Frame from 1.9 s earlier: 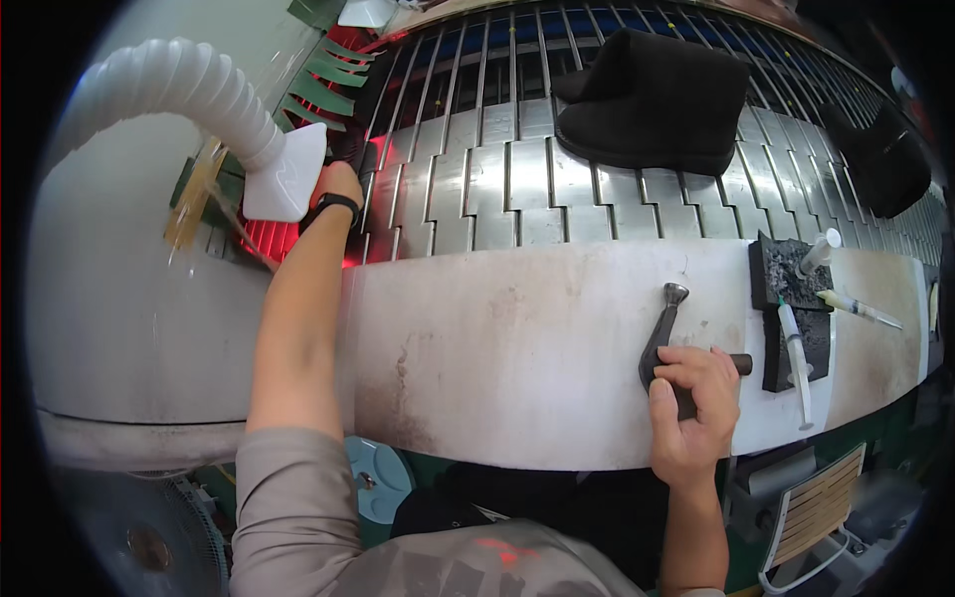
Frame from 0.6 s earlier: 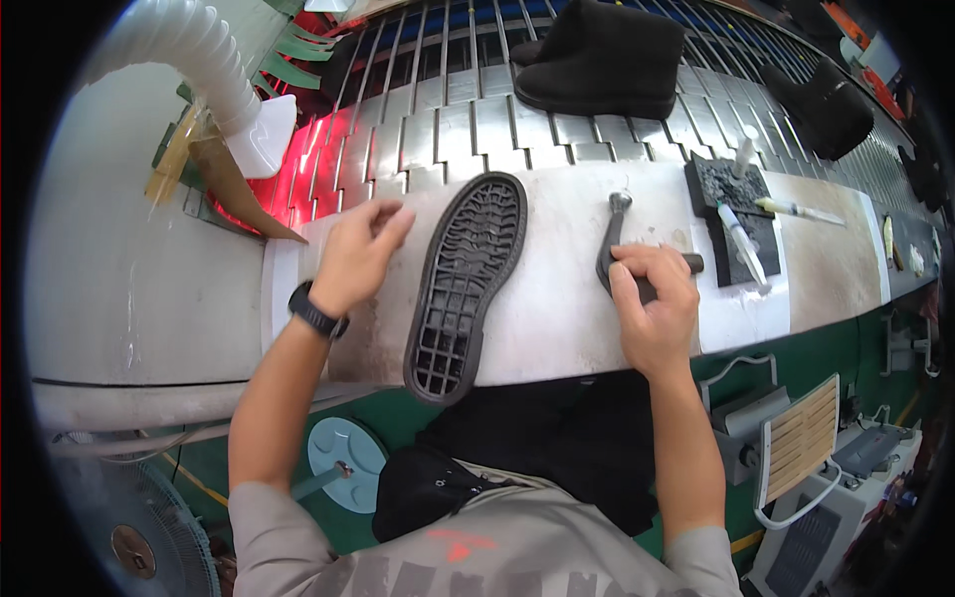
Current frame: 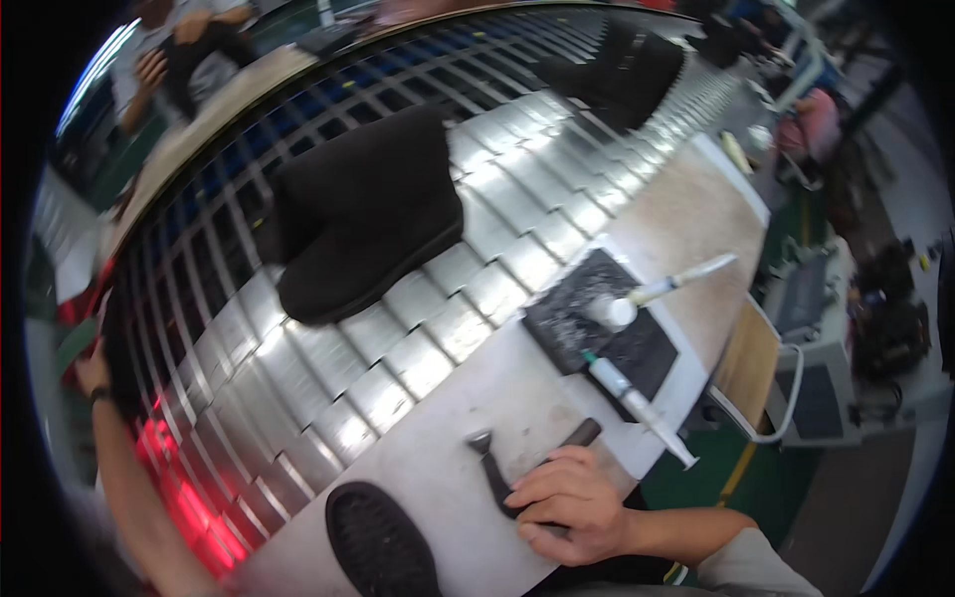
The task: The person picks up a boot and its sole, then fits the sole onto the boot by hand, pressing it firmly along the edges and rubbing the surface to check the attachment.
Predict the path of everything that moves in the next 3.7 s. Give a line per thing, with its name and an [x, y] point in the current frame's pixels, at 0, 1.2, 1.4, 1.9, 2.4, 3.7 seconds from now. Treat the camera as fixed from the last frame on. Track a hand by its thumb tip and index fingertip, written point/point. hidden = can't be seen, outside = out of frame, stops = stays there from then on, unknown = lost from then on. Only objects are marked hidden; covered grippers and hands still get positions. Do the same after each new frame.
black rubber sole: [391, 564] [391, 564] [391, 564] [391, 564] [404, 547] outside
black suede boot: hidden hidden outside [603, 570] [621, 584] [605, 547]
right hand: [522, 523]/[527, 518] outside outside [603, 582]/[554, 581] [629, 573]/[596, 568] [588, 547]/[564, 539]

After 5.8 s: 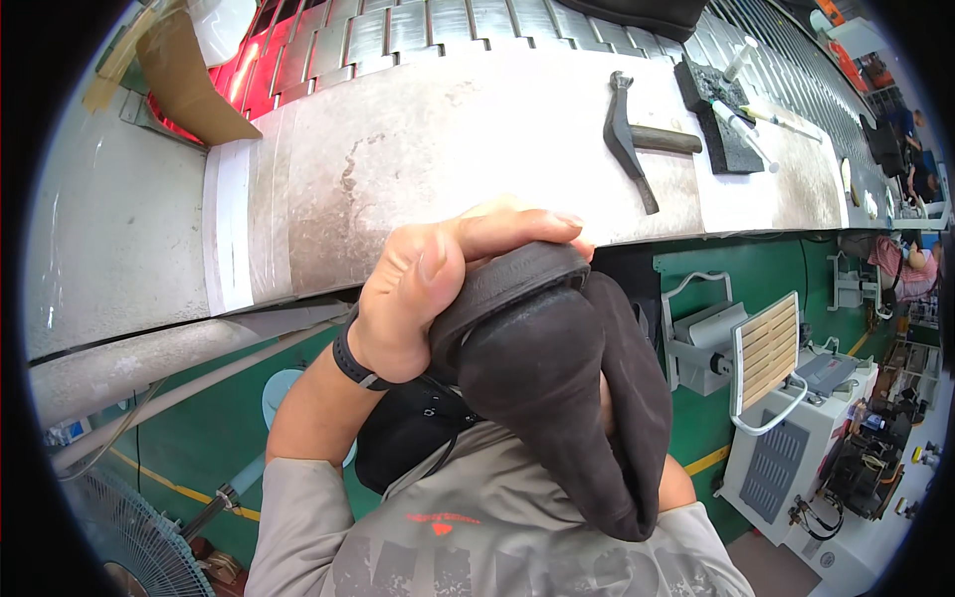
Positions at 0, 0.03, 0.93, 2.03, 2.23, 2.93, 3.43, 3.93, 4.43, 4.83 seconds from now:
black rubber sole: [492, 291] [493, 292] [493, 297] [503, 295] [514, 285] [517, 273] [543, 266] [647, 226] [607, 52] [601, 12]
black suede boot: [567, 388] [567, 389] [563, 394] [566, 391] [570, 384] [577, 380] [584, 380] [623, 367] [497, 108] [505, 93]
left hand: [431, 233]/[574, 232] [432, 232]/[573, 231] [435, 248]/[572, 240] [453, 252]/[570, 239] [473, 251]/[572, 232] [486, 297]/[507, 235] [512, 325]/[532, 247] [607, 376]/[649, 32] [526, 123]/outside [535, 126]/outside
right hand: [536, 351]/[513, 328] [536, 351]/[512, 328] [532, 350]/[513, 321] [536, 358]/[519, 318] [543, 365]/[530, 322] [549, 363]/[537, 321] [554, 357]/[543, 318] [615, 361]/[585, 313] [536, 184]/[552, 135] outside

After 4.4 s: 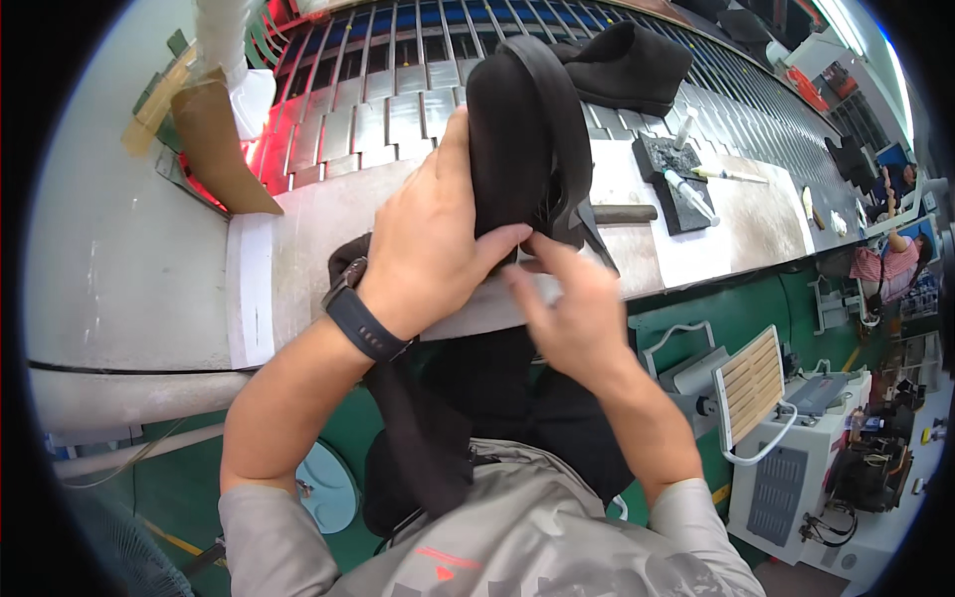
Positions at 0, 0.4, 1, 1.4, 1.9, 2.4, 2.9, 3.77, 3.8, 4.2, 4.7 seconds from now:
black rubber sole: [570, 149] [557, 117] [528, 106] [523, 142] [499, 117] [506, 140] [509, 130] [589, 171] [575, 193] [538, 277] [543, 278]
black suede boot: [485, 209] [490, 197] [479, 184] [473, 180] [462, 176] [464, 196] [462, 199] [482, 207] [472, 224] [456, 283] [455, 290]
left hand: [507, 218]/[466, 102] [514, 221]/[461, 105] [504, 200]/[448, 97] [482, 184]/[439, 92] [487, 182]/[435, 97] [473, 179]/[445, 99] [482, 183]/[445, 103] [460, 222]/[451, 152] [466, 237]/[465, 172] [476, 335]/[502, 274] [504, 327]/[512, 285]
right hand: [517, 266]/[528, 226] [538, 109]/[546, 43] [516, 120]/[521, 47] [496, 102]/[505, 47] [492, 130]/[500, 61] [498, 163]/[503, 108] [498, 138]/[509, 136] [649, 241]/[576, 220] [667, 253]/[579, 244] [583, 356]/[579, 348] [543, 350]/[555, 365]

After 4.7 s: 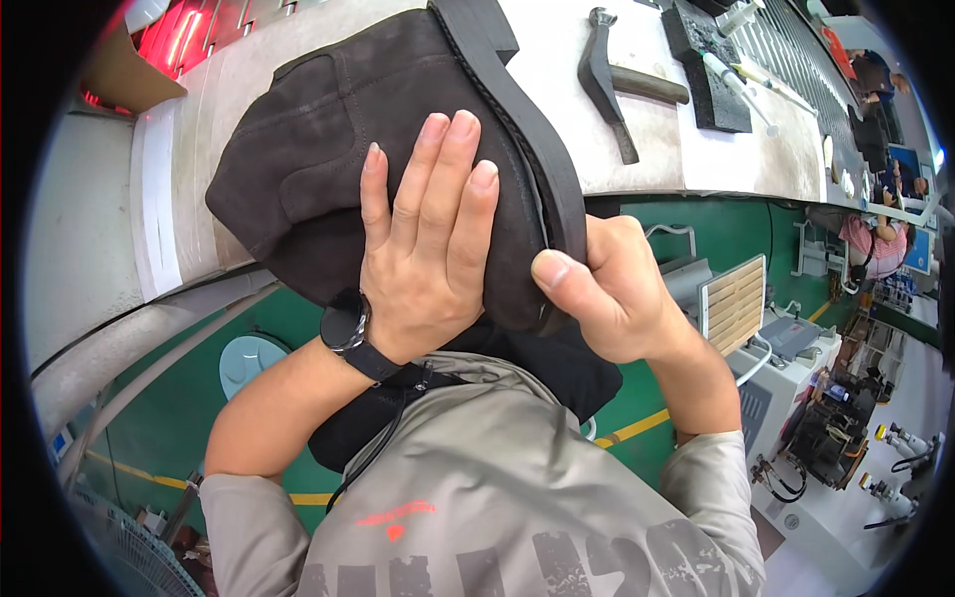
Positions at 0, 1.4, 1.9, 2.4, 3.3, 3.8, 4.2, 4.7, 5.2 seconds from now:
black rubber sole: [537, 142] [536, 140] [529, 139] [515, 119] [500, 134] [631, 65] [644, 55] [709, 25] [769, 62]
black suede boot: [395, 157] [388, 157] [387, 163] [389, 137] [368, 169] [439, 76] [429, 70] outside [631, 21]
left hand: [471, 212]/[488, 148] [486, 206]/[501, 151] [479, 214]/[498, 153] [487, 230]/[499, 166] [397, 85]/[364, 43] outside unknown
right hand: [532, 255]/[543, 272] [584, 243]/[587, 288] [558, 190]/[596, 242] [549, 131]/[565, 213] [470, 313]/[529, 185] unknown

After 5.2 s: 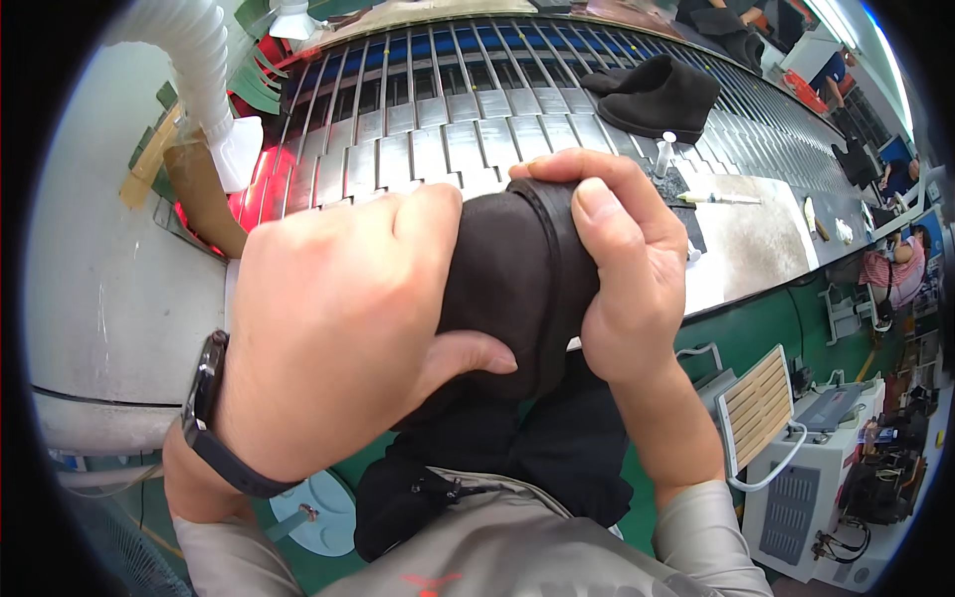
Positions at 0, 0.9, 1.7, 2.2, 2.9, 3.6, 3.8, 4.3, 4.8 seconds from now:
black rubber sole: [570, 269] [562, 281] [580, 367] [552, 461] [566, 461] [541, 434] [499, 311] [485, 325] [486, 335]
black suede boot: [485, 291] [478, 299] [501, 415] [479, 485] [499, 484] [464, 464] [420, 315] stops
left hand: [472, 358]/[448, 212] [460, 357]/[443, 202] [496, 479]/[483, 379] [497, 544]/[507, 502] [518, 537]/[527, 523] [473, 484]/[498, 457] [410, 374]/[436, 343] [491, 406]/[421, 327] [480, 399]/[414, 324]
right hand: [589, 192]/[536, 168] [597, 191]/[545, 156] [587, 429]/[590, 355] [614, 540]/[589, 511] [613, 543]/[604, 522] [584, 556]/[595, 467] [477, 401]/[477, 382] [513, 342]/[467, 300] [503, 339]/[467, 323]

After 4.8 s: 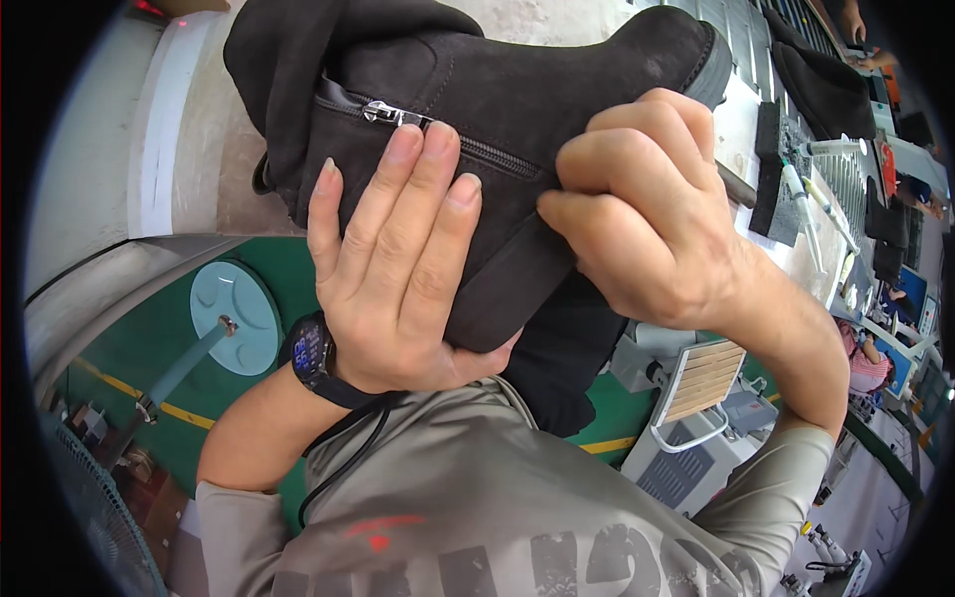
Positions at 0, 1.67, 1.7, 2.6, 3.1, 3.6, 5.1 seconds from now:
black rubber sole: [575, 224] [618, 173] [619, 172] [620, 194] [569, 198] [575, 178] hidden
black suede boot: [463, 134] [511, 120] [512, 116] [498, 145] [457, 158] [454, 148] [423, 73]
left hand: [507, 305]/[459, 155] [589, 222]/[579, 34] [591, 223]/[577, 35] [519, 274]/[597, 44] [512, 217]/[581, 42] [588, 108]/[583, 19] unknown
right hand: [586, 234]/[560, 194] [624, 199]/[686, 45] [623, 201]/[682, 44] [616, 213]/[688, 147] [571, 141]/[612, 212] [523, 180]/[596, 192] [638, 88]/[597, 116]

